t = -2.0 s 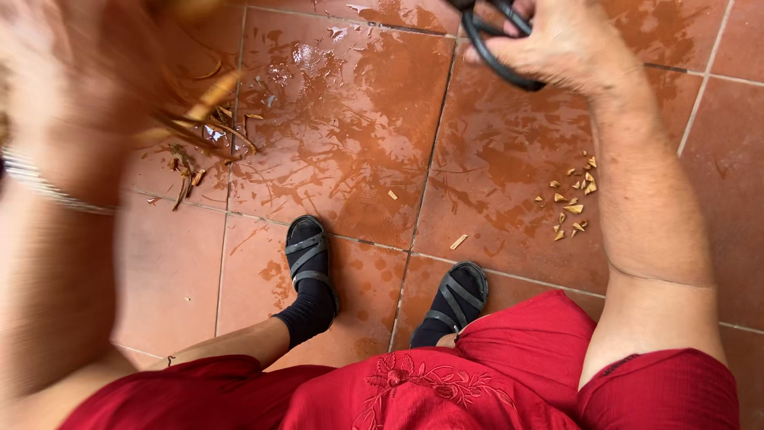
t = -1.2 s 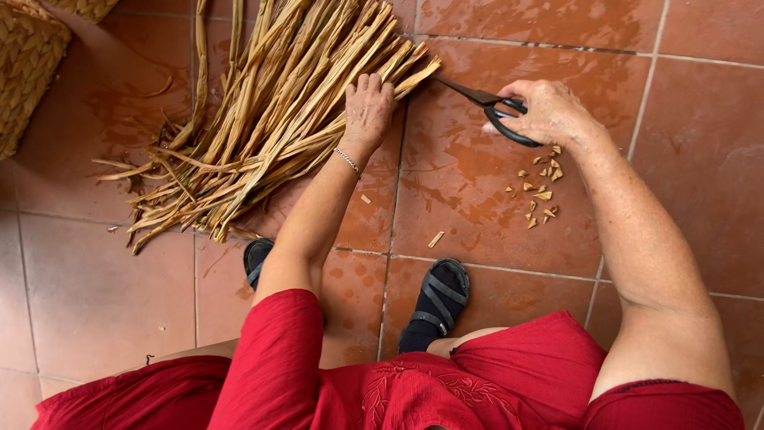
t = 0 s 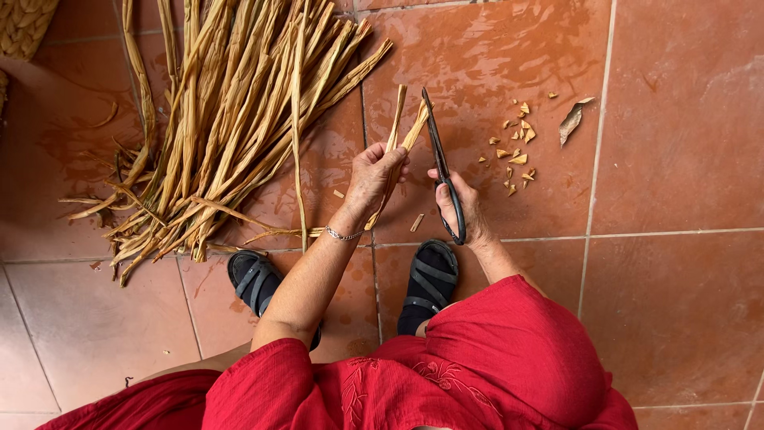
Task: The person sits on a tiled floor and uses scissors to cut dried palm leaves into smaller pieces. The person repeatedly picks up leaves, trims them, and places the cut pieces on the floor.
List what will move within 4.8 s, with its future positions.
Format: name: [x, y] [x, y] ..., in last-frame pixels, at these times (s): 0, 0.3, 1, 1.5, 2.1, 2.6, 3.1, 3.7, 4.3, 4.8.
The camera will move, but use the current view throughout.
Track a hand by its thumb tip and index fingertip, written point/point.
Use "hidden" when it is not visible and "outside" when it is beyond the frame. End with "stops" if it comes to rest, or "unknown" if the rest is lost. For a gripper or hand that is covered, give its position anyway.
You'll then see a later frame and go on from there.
black-handled scissors: [443, 172] [440, 172] [437, 172] [442, 173] [442, 172] [447, 157] [449, 159] [448, 169] [437, 166] [431, 165]
small bunch of dried palm leaves: [392, 165] [392, 165] [389, 166] [389, 174] [299, 102] [365, 178] [375, 184] [377, 178] [322, 109] [364, 175]
left hand: [400, 148]/[401, 152] [401, 148]/[404, 152] [389, 148]/[398, 153] [394, 149]/[403, 156] [307, 75]/[296, 78] [379, 157]/[381, 158] [391, 169]/[393, 167] [395, 146]/[394, 143] [336, 76]/[327, 77] [383, 150]/[382, 149]
right hand: [438, 184]/[433, 172] [431, 182]/[430, 179] [436, 185]/[426, 175] [439, 180]/[429, 179] [437, 183]/[431, 180] [448, 170]/[434, 154] [444, 170]/[436, 155] [439, 176]/[434, 173] [434, 178]/[427, 167] [431, 176]/[422, 164]

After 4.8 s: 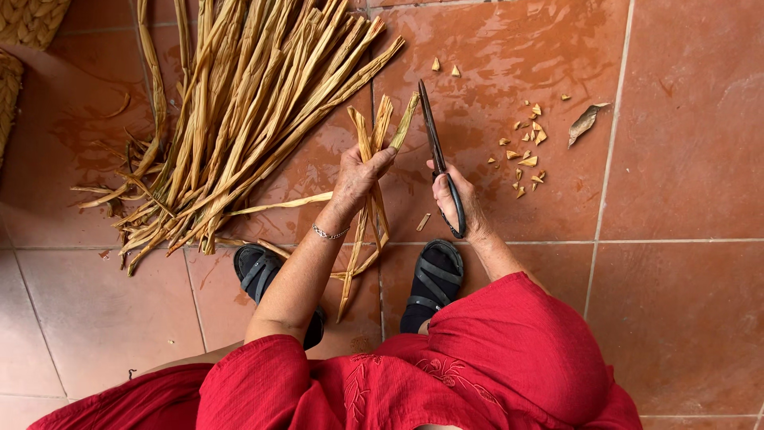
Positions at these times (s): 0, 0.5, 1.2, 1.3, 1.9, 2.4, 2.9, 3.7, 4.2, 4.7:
small bunch of dried palm leaves: [371, 173] [375, 174] [368, 167] [352, 138] [365, 130] [379, 154] [382, 162] [361, 128] [343, 89] [374, 150]
left hand: [392, 149]/[391, 147] [396, 156]/[394, 155] [385, 144]/[381, 143] [369, 123]/[364, 112] [390, 112]/[382, 106] [404, 144]/[400, 138] [408, 143]/[409, 149] [379, 116]/[375, 103] [358, 65]/[349, 66] [398, 137]/[395, 134]

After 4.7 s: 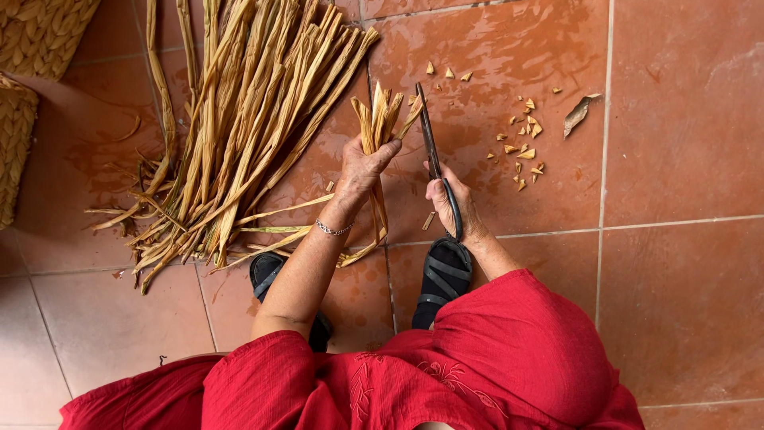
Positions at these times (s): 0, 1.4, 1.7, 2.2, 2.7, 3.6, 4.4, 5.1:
black-handled scissors: [434, 167] [442, 175] [433, 172] [435, 171] [449, 170] [437, 165] [452, 165] [436, 168]
small bunch of dried palm leaves: [375, 158] [350, 101] [377, 144] [389, 165] [341, 134] [382, 157] [329, 120] [362, 134]
left hand: [397, 143]/[394, 140] [361, 78]/[351, 73] [392, 131]/[389, 121] [408, 152]/[405, 156] [356, 113]/[348, 98] [402, 141]/[403, 141] [343, 95]/[339, 87] [376, 123]/[377, 113]
right hand: [433, 181]/[429, 161] [437, 184]/[434, 175] [429, 183]/[430, 163] [430, 181]/[430, 169] [440, 177]/[439, 174] [433, 178]/[432, 159] [444, 172]/[439, 170] [434, 182]/[431, 163]

